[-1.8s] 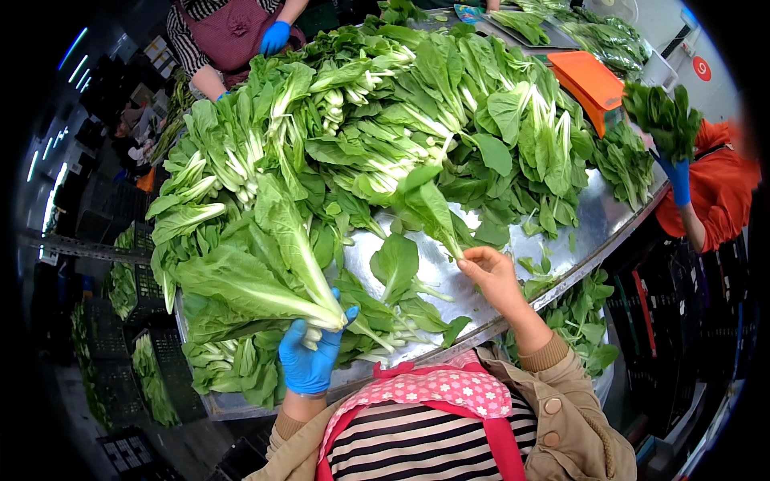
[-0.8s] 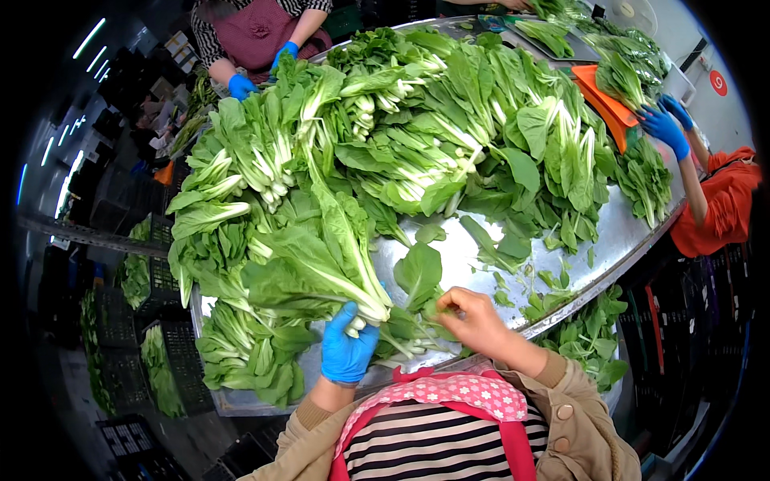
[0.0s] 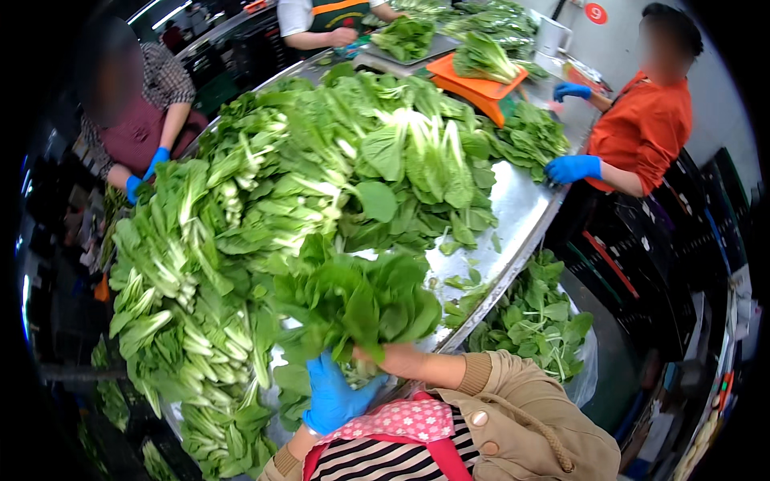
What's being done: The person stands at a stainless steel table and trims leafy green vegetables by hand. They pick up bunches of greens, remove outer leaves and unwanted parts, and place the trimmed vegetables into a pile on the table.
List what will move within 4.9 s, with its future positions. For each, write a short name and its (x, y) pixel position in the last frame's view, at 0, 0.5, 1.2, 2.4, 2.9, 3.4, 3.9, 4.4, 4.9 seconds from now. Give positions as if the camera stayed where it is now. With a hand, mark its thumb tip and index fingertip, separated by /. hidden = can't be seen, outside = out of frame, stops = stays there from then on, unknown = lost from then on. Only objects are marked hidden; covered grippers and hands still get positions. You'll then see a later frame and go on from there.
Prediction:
bunch of bok choy: (355, 307) (512, 146) (517, 161) stops
handful of loose leaves: (338, 356) (338, 356) (338, 356) (560, 300) hidden hidden hidden hidden hidden
left hand: (379, 378)/(336, 336) (329, 385)/(294, 351) (335, 416)/(323, 393) (373, 367)/(371, 348) (337, 382)/(323, 365) (285, 398)/(259, 383) (319, 291)/(293, 249) (306, 252)/(304, 210) (291, 269)/(281, 231)
right hand: (356, 365)/(351, 351) (509, 180)/(535, 147) (389, 312)/(388, 260) (548, 328)/(566, 308) (474, 268)/(474, 249) (343, 217)/(302, 196) (344, 193)/(305, 169) (339, 195)/(307, 190) (330, 219)/(305, 213)

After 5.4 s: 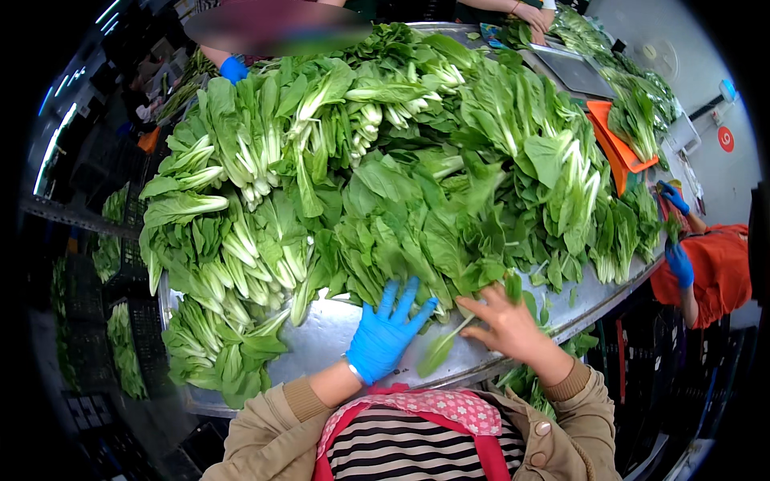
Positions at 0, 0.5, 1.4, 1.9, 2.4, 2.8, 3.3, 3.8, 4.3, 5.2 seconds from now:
large armful of bok choy: (415, 234) (410, 250) stops
bunch of bok choy: hidden hidden hidden hidden (504, 297) (354, 347) (337, 351) (272, 312) (297, 337) (307, 302)
single bok choy plant: hidden hidden hidden hidden hidden hidden hidden hidden (498, 248) (307, 286)
left hand: (405, 329)/(431, 300) (382, 353)/(384, 324) (392, 362)/(400, 343) (388, 371)/(395, 354) (389, 388)/(397, 368) (396, 366)/(410, 345) (369, 372)/(399, 365) (298, 323)/(320, 309) (343, 353)/(350, 344) (356, 347)/(363, 330)
right hand: (469, 336)/(467, 308) (562, 255)/(549, 259) (536, 326)/(541, 300) (486, 303)/(493, 285) (552, 328)/(559, 311) (419, 360)/(416, 351) (400, 393)/(404, 387) (437, 363)/(438, 348) (490, 307)/(483, 304) (497, 283)/(506, 278)

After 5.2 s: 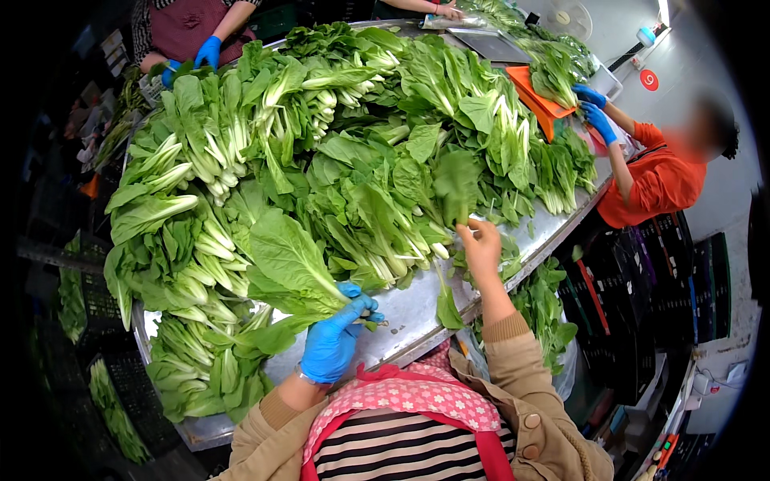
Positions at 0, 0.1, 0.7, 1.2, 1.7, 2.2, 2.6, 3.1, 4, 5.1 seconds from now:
large armful of bok choy: (379, 216) (379, 216) (379, 216) (379, 216) (379, 216) (379, 216) (379, 216) (409, 177) (390, 191) (390, 191)
bunch of bok choy: (295, 274) (294, 275) (343, 268) (333, 274) (294, 282) (265, 292) (279, 276) (276, 281) (201, 316) (292, 283)
single bok choy plant: (456, 190) (478, 193) (391, 256) (354, 264) (307, 271) hidden hidden hidden hidden hidden
broad green leaf: hidden hidden hidden hidden hidden (445, 379) (392, 336) (392, 336) hidden hidden
left hand: (354, 307)/(355, 290) (350, 308)/(352, 294) (375, 312)/(379, 296) (356, 302)/(362, 301) (326, 321)/(326, 305) (283, 302)/(296, 285) (313, 298)/(315, 280) (301, 307)/(314, 290) (241, 335)/(244, 312) (341, 320)/(339, 308)
right hand: (461, 229)/(467, 224) (471, 235)/(470, 232) (401, 306)/(390, 308) (390, 328)/(393, 325) (351, 331)/(354, 314) (372, 374)/(367, 362) (367, 267)/(388, 212) (435, 217)/(432, 185) (350, 361)/(328, 331) (344, 332)/(361, 323)

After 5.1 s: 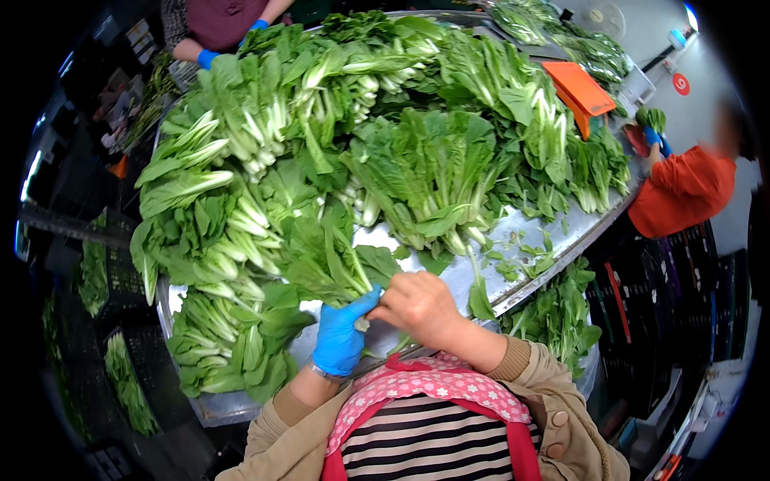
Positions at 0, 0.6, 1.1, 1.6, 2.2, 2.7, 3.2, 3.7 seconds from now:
bunch of bok choy: (327, 262) (313, 249) (323, 244) (356, 238) (325, 244) (326, 264) (323, 248) (322, 254)
single bok choy plant: hidden (468, 179) (456, 171) (371, 227) hidden hidden hidden hidden
single bok choy plant: hidden hidden hidden (407, 171) (400, 175) (338, 216) (333, 229) (324, 236)
left hand: (374, 303)/(373, 291) (340, 284)/(350, 268) (359, 277)/(369, 266) (389, 273)/(392, 256) (356, 274)/(364, 257) (365, 276)/(370, 263) (367, 283)/(369, 270) (354, 279)/(364, 263)
right hand: (376, 314)/(395, 307) (466, 232)/(472, 231) (460, 228)/(463, 226) (412, 286)/(419, 277) (438, 233)/(443, 225) (397, 280)/(401, 255) (392, 289)/(392, 271) (390, 295)/(391, 286)

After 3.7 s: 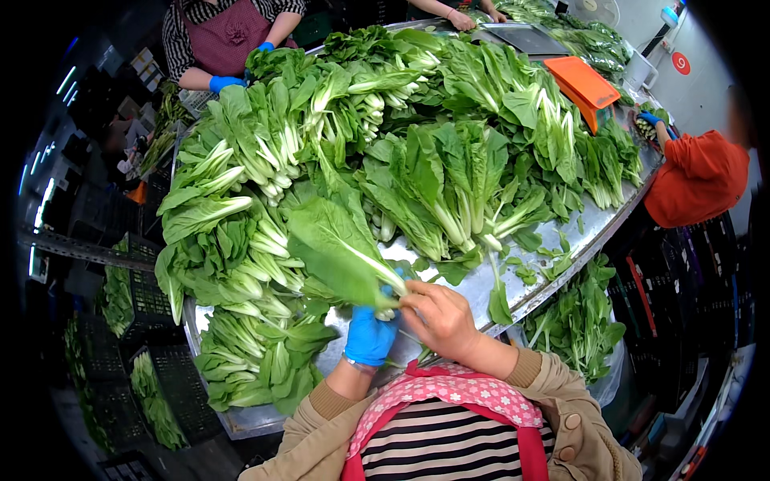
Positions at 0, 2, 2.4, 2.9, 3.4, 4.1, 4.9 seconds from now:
bunch of bok choy: (343, 271) (336, 261) (323, 262) (314, 257) (325, 272) (327, 267) (356, 249)
single bok choy plant: (457, 180) (466, 179) (460, 202) (396, 217) (405, 209) (390, 231) (388, 231)
left hand: (374, 292)/(383, 276) (378, 304)/(384, 280) (367, 301)/(371, 273) (359, 295)/(365, 266) (374, 299)/(380, 268) (380, 302)/(384, 277) (393, 306)/(397, 274)
right hand: (409, 306)/(409, 298) (475, 237)/(471, 233) (465, 255)/(456, 244) (442, 278)/(429, 257) (466, 261)/(444, 245) (425, 288)/(421, 289) (415, 302)/(420, 297)

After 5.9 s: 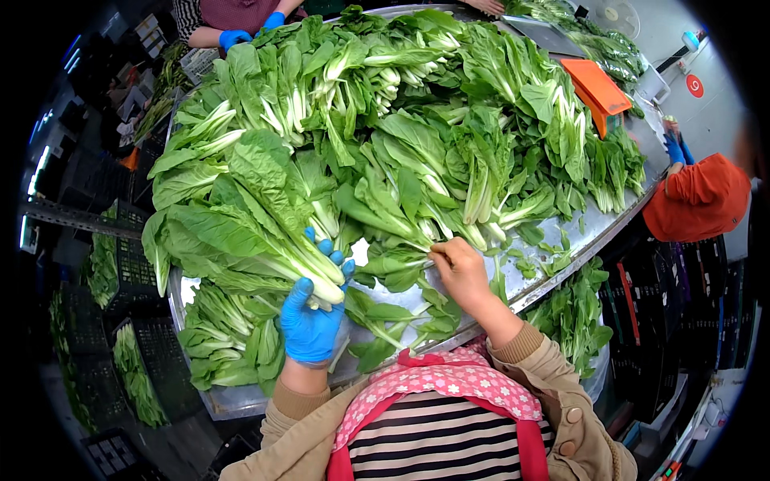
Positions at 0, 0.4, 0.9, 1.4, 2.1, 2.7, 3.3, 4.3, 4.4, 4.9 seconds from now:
bunch of bok choy: (259, 228) (260, 232) (265, 238) (331, 224) (290, 233) (279, 227) (329, 226) (351, 221) stops
single bok choy plant: hidden (419, 166) (409, 173) (376, 213) hidden hidden hidden hidden hidden hidden
single bok choy plant: hidden hidden (484, 171) (484, 171) (484, 171) (484, 171) (497, 159) (378, 210) (377, 209) hidden
single bok choy plant: hidden hidden hidden hidden hidden hidden hidden (490, 175) (490, 175) (481, 196)
left hand: (305, 283)/(309, 239) (309, 288)/(314, 241) (314, 293)/(317, 242) (380, 301)/(394, 254) (306, 269)/(320, 235) (311, 292)/(320, 245) (344, 268)/(364, 242) (372, 269)/(394, 245) stops
right hand: (434, 257)/(437, 251) (435, 290)/(440, 287) (438, 240)/(431, 235) (421, 266)/(407, 267) (451, 306)/(442, 294) (448, 309)/(445, 298) (484, 208)/(488, 210) (464, 225)/(463, 217) (467, 209)/(472, 206) (471, 229)/(464, 226)

